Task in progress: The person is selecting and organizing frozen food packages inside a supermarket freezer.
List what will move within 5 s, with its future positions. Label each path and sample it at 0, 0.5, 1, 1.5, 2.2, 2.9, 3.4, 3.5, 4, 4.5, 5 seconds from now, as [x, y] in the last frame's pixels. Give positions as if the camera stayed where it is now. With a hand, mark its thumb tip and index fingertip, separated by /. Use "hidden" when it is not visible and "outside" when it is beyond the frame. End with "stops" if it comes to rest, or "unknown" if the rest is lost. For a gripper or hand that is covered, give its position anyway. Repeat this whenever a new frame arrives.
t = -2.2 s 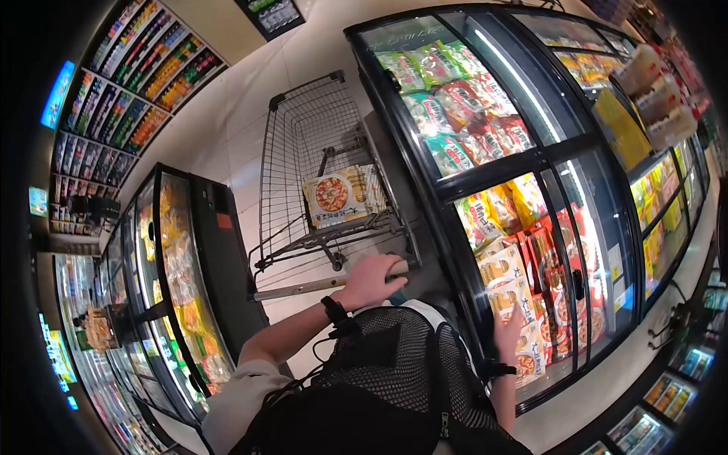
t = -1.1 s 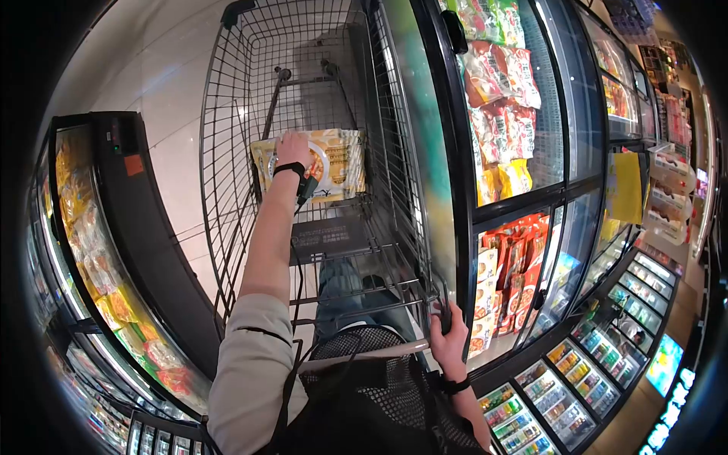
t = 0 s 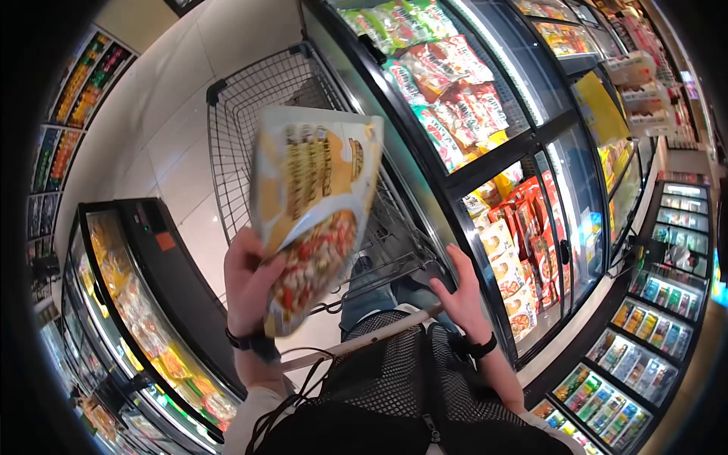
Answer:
white and yellow frozen fish package: [313, 210] [461, 286] [540, 302] [537, 311] [530, 295] [511, 277] [499, 269] [504, 271] [499, 268] [503, 262] [503, 262]
wire shopping cart: [298, 182] [298, 182] [298, 182] [298, 182] [298, 182] [295, 196] [294, 189] [294, 189] [293, 186] [308, 205] [316, 207]
left hand: [277, 265]/[269, 233] [419, 305]/[411, 269] [512, 304]/[510, 288] [515, 317]/[509, 301] [518, 312]/[510, 296] [429, 291]/[418, 276] [427, 294]/[416, 287] [428, 294]/[417, 287] [429, 295]/[418, 290] [452, 310]/[444, 301] [295, 211]/[291, 209]
right hand: [432, 281]/[442, 245] [493, 305]/[477, 278] [549, 328]/[539, 305] [547, 329]/[539, 309] [546, 306]/[534, 298] [527, 285]/[520, 281] [517, 295]/[520, 294] [520, 296]/[526, 293] [497, 300]/[506, 277] [501, 298]/[507, 273] [453, 298]/[455, 267]

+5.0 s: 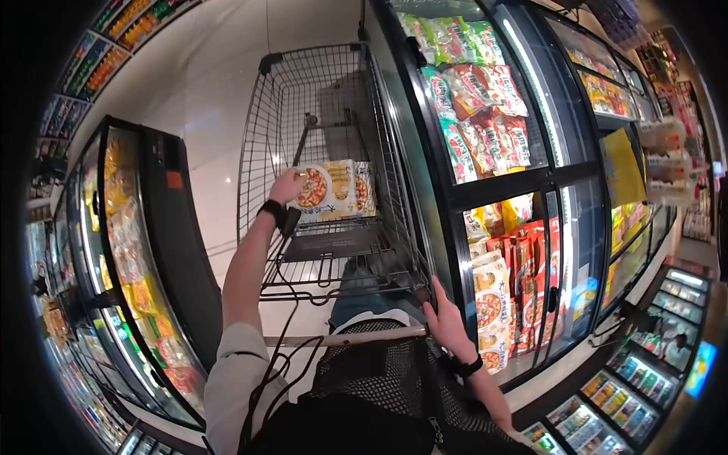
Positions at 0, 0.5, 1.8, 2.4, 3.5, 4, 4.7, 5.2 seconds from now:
white and yellow frozen fish package: [322, 190] [323, 188] [342, 198] [446, 261] [494, 338] [501, 334] [489, 331] [490, 331]
wire shopping cart: [324, 182] [326, 177] [332, 176] [294, 141] [294, 141] [294, 141] [312, 156] [323, 165]
left hand: [303, 179]/[301, 176] [323, 167]/[319, 158] [325, 200]/[324, 196] [413, 288]/[416, 261] [475, 345]/[471, 328] [450, 302]/[453, 281] [421, 304]/[419, 286] [420, 307]/[416, 291]
right hand: [427, 307]/[439, 277] [428, 297]/[434, 288] [439, 283]/[445, 274] [498, 306]/[483, 287] [513, 351]/[502, 335] [513, 350]/[509, 343] [496, 355]/[496, 361] [484, 340]/[492, 337]

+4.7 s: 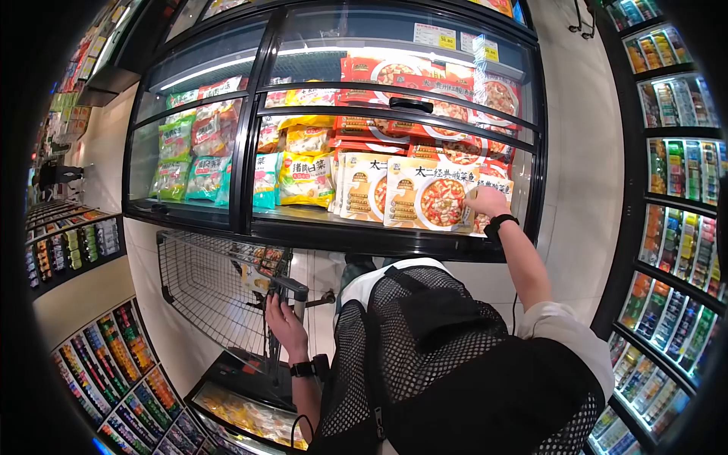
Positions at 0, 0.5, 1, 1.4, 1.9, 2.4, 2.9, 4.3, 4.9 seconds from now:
white and yellow frozen fish package: [257, 279] [257, 279] [257, 279] [257, 279] [257, 279] [257, 279] [254, 272] [246, 274] [177, 339]
wire shopping cart: [224, 290] [224, 292] [225, 291] [225, 291] [225, 291] [217, 299] [219, 294] [223, 293] [217, 277]
left hand: [283, 304]/[275, 295] [286, 307]/[281, 298] [289, 307]/[286, 299] [290, 305]/[286, 297] [288, 306]/[281, 295] [229, 301]/[230, 299] [254, 292]/[257, 295] [245, 288]/[249, 286] [178, 372]/[176, 358]
right hand: [465, 202]/[479, 201] [434, 210]/[439, 196] [432, 204]/[437, 195] [432, 204]/[436, 196] [377, 220]/[388, 213] [284, 293]/[278, 274] [286, 286]/[282, 269] [277, 274]/[278, 263] [253, 280]/[250, 256]

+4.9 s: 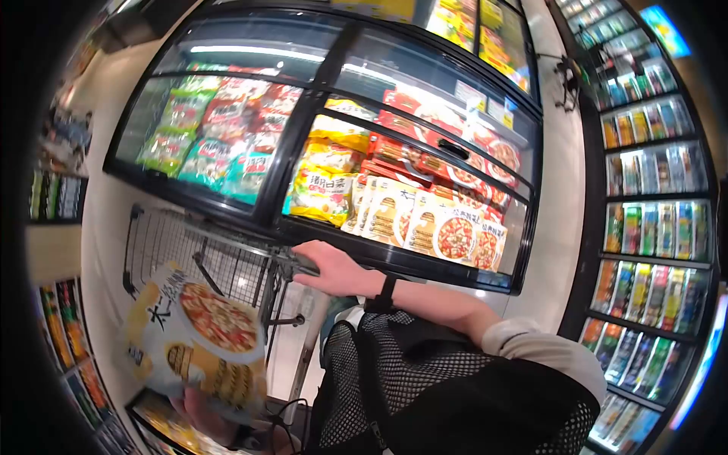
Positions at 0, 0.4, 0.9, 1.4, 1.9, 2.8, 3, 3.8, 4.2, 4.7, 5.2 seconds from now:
white and yellow frozen fish package: [199, 336] [367, 279] [444, 225] [437, 219] [414, 224] [419, 221] [418, 222] [417, 221] [411, 222] stops
left hand: [178, 383]/[167, 364] [318, 279]/[320, 254] [399, 226]/[399, 221] [398, 215]/[396, 212] [396, 222]/[380, 214] [427, 230]/[427, 197] [421, 227]/[427, 197] [445, 233]/[447, 214] [360, 227]/[347, 206] [343, 284]/[311, 277] [346, 281]/[313, 273]
right hand: [301, 277]/[298, 249] [413, 251]/[391, 252] [482, 223]/[473, 216] [479, 214]/[472, 210] [447, 230]/[449, 230] [464, 233]/[469, 203] [470, 235]/[472, 206] [469, 247]/[468, 221] [449, 188]/[455, 175] [407, 155]/[410, 144] [410, 161]/[411, 148]

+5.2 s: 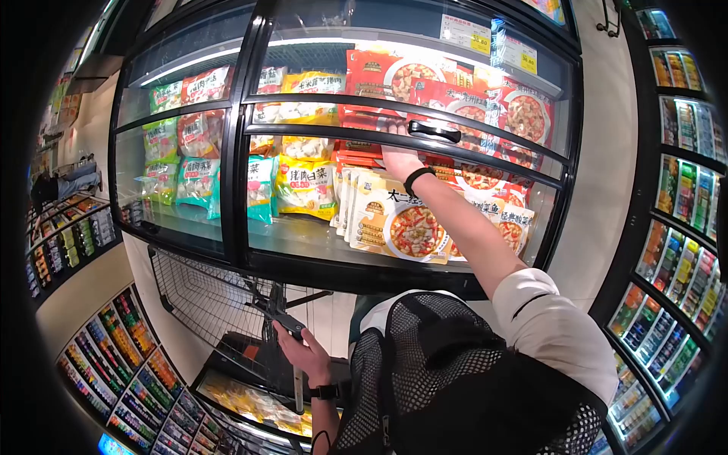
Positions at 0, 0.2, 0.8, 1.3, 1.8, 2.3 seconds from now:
wire shopping cart: [225, 305] [227, 306] [231, 303] [233, 305] [249, 304] [246, 299]
sliding glass freezer lid: [415, 126] [415, 126] [415, 126] [410, 120] [403, 124] [391, 187]
left hand: [303, 329]/[274, 322] [306, 331]/[277, 324] [315, 334]/[283, 325] [321, 346]/[288, 330] [318, 389]/[298, 381] [314, 405]/[299, 396]
right hand: [387, 145]/[387, 126] [385, 145]/[387, 129] [368, 175]/[376, 152] [411, 155]/[420, 127] [408, 170]/[422, 137] [388, 244]/[406, 221]

